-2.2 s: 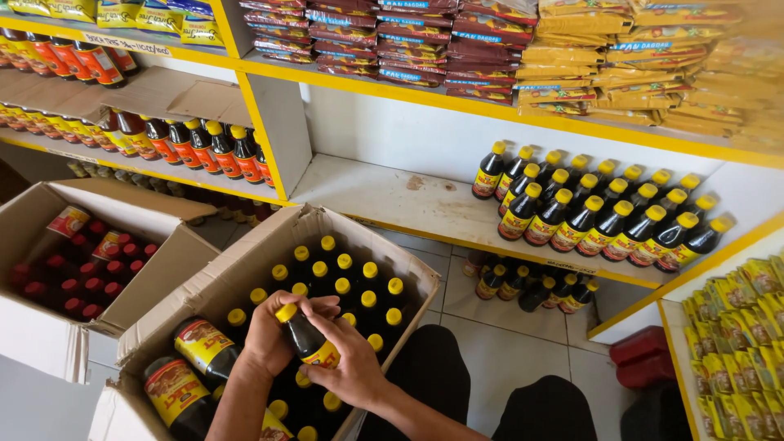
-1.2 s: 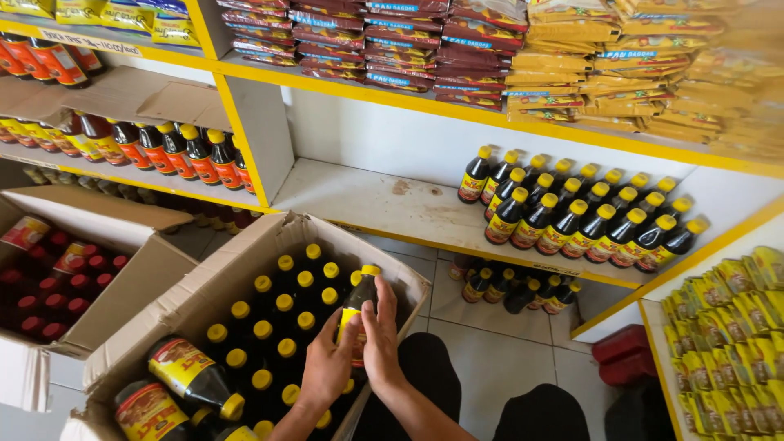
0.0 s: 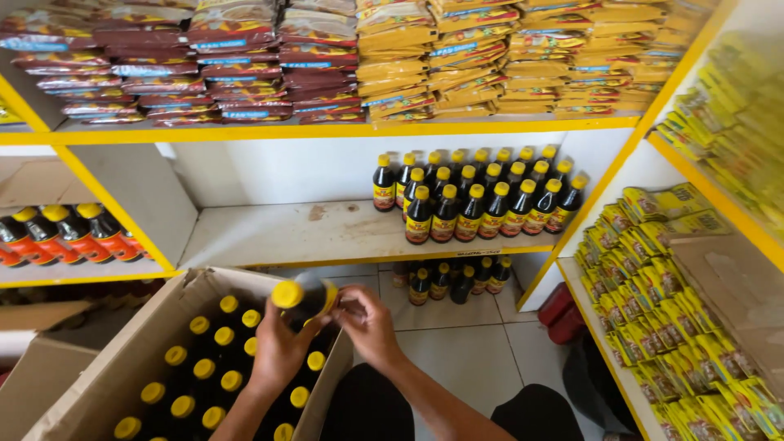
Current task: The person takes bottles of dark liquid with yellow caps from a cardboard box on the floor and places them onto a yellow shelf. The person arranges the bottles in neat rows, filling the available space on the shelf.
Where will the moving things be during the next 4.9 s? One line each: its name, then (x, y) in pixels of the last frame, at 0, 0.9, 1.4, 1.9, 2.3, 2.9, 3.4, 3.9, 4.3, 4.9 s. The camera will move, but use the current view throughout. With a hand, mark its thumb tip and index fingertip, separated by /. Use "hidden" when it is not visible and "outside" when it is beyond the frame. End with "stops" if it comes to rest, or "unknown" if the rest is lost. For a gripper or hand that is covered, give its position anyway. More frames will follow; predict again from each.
dark sauce bottle with yellow cap: (307, 298) (379, 217) (386, 206) (389, 198) (391, 190) stops
dark sauce bottle with yellow cap: outside outside outside outside outside outside outside outside outside (172, 400)
left hand: (324, 318)/(298, 290) (389, 239)/(370, 214) (388, 228)/(370, 207) (380, 218)/(375, 207) (382, 226)/(382, 206) (383, 236)/(381, 205) (397, 253)/(381, 224) (250, 297)/(249, 289) (126, 368)/(126, 357) (163, 372)/(160, 353)
right hand: (333, 313)/(336, 297) (381, 273)/(386, 242) (388, 260)/(387, 231) (385, 251)/(384, 219) (384, 250)/(388, 208) (392, 248)/(392, 222) (398, 270)/(395, 244) (309, 274)/(312, 264) outside/(185, 435) (201, 364)/(203, 366)

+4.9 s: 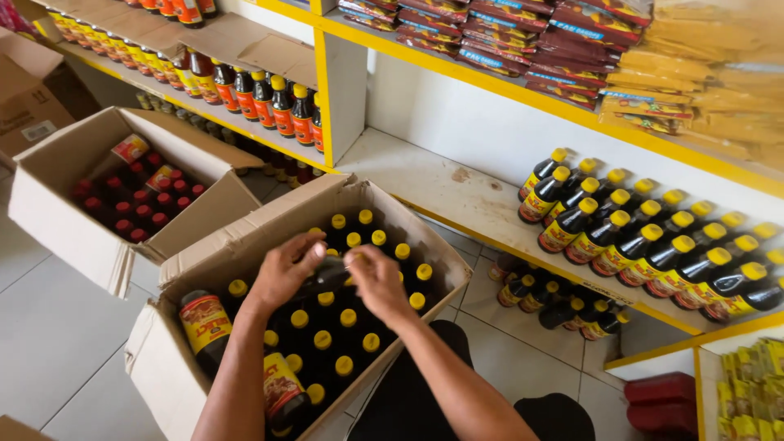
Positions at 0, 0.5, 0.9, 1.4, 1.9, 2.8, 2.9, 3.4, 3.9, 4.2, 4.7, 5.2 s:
dark sauce bottle with yellow cap: (321, 274) (396, 261) (415, 259) (414, 276) (378, 248) (378, 255) (379, 256) (387, 245) (455, 223) (506, 217) (519, 220) (532, 211)
left hand: (322, 251)/(321, 236) (404, 283)/(391, 264) (414, 296)/(399, 245) (425, 283)/(406, 245) (393, 247)/(372, 238) (355, 233)/(365, 237) (350, 233)/(364, 241) (392, 279)/(390, 258) (461, 252)/(445, 215) (507, 238)/(494, 210) (519, 241)/(504, 214) (512, 232)/(509, 214)
right hand: (347, 260)/(345, 261) (442, 233)/(430, 242) (410, 235)/(421, 237) (449, 231)/(415, 230) (404, 260)/(399, 246) (389, 289)/(393, 249) (390, 289)/(395, 250) (405, 271)/(402, 254) (465, 250)/(470, 238) (507, 247)/(523, 229) (503, 260)/(527, 236) (500, 251)/(525, 229)

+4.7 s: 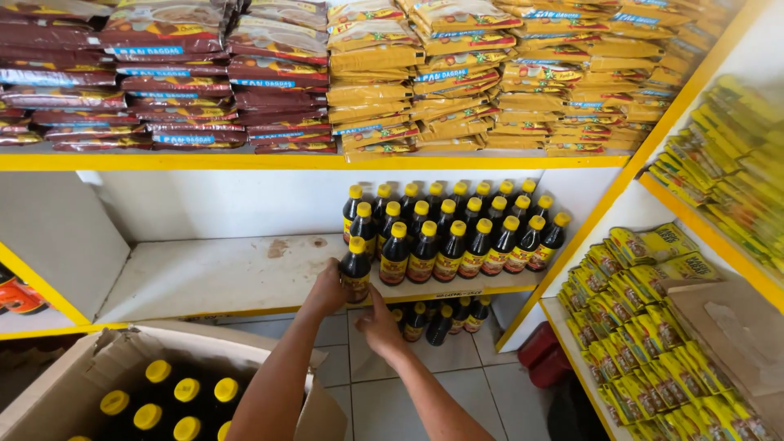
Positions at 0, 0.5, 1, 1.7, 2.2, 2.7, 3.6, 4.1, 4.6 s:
dark sauce bottle with yellow cap: (355, 271) (365, 254) stops
left hand: (365, 293)/(339, 271) (358, 281)/(347, 264) (358, 284)/(336, 246) (349, 233)/(358, 222) (346, 230)/(354, 231) (331, 320)/(335, 313) outside outside outside
right hand: (357, 322)/(369, 284) (351, 313)/(365, 277) (348, 323)/(362, 281) (351, 326)/(368, 279) (356, 331)/(367, 279) (355, 340)/(363, 288) outside outside outside

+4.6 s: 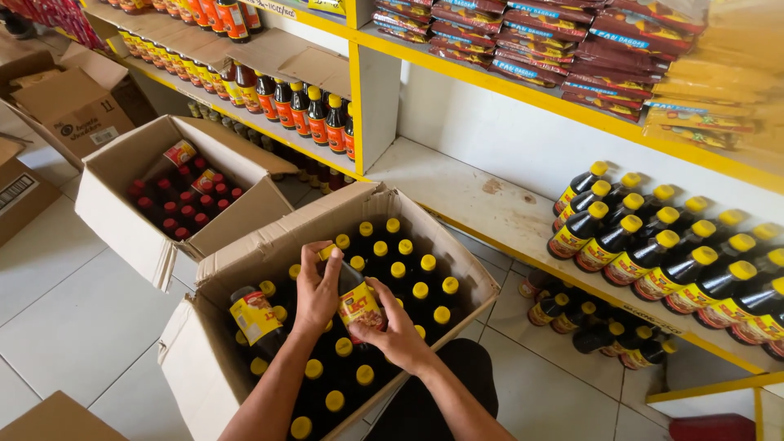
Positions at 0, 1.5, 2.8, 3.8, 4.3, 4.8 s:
dark sauce bottle with yellow cap: (355, 298) (502, 228) (551, 186) (558, 174) stops
left hand: (337, 252)/(332, 246) (500, 265)/(486, 240) (534, 204)/(535, 186) (532, 209)/(533, 189) (525, 226)/(529, 206) (476, 196)/(479, 193)
right hand: (351, 323)/(365, 282) (504, 253)/(510, 239) (524, 232)/(546, 205) (512, 213)/(540, 198) (521, 249)/(527, 230) (469, 222)/(468, 212)

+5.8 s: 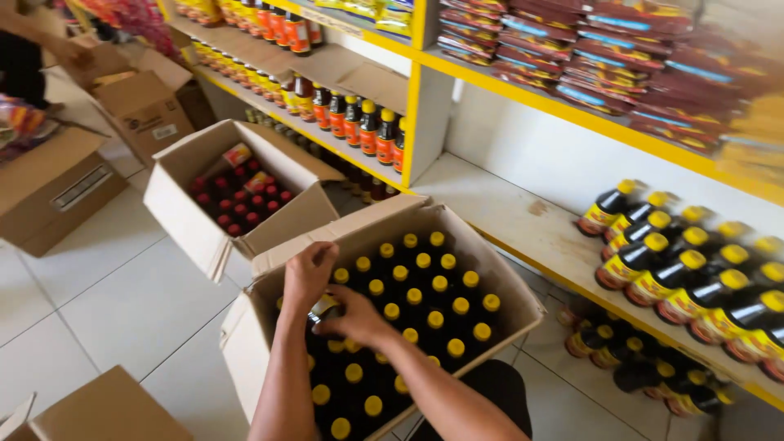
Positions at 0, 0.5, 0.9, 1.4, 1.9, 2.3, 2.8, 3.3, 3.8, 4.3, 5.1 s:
dark sauce bottle with yellow cap: (323, 310) (389, 274) (401, 281) (405, 257) (414, 260) (419, 255) (540, 246) (572, 255) (582, 237) (595, 227) (601, 221)
left hand: (335, 248)/(331, 245) (390, 309)/(381, 261) (393, 308)/(391, 263) (392, 268)/(399, 261) (411, 277)/(404, 258) (421, 277)/(419, 260) (542, 277)/(537, 232) (567, 277)/(561, 243) (580, 261)/(575, 225) (593, 248)/(588, 215) (582, 244)/(576, 223)
right hand: (319, 329)/(320, 293) (434, 245)/(394, 251) (433, 249)/(407, 261) (409, 262)/(399, 255) (442, 255)/(416, 257) (439, 275)/(428, 264) (543, 278)/(560, 253) (559, 286)/(575, 264) (551, 280)/(574, 256) (549, 277)/(577, 253) (563, 270)/(578, 247)

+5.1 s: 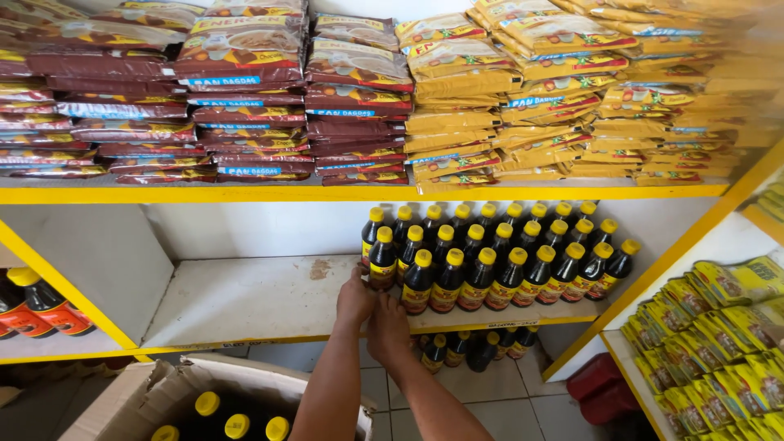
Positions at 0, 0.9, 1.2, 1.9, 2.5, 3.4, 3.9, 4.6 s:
left hand: (379, 291)/(363, 271) (388, 316)/(386, 300) (269, 394)/(268, 374) outside outside outside outside outside
right hand: (377, 330)/(377, 299) (394, 347)/(392, 324) (314, 396)/(303, 377) outside outside outside outside outside

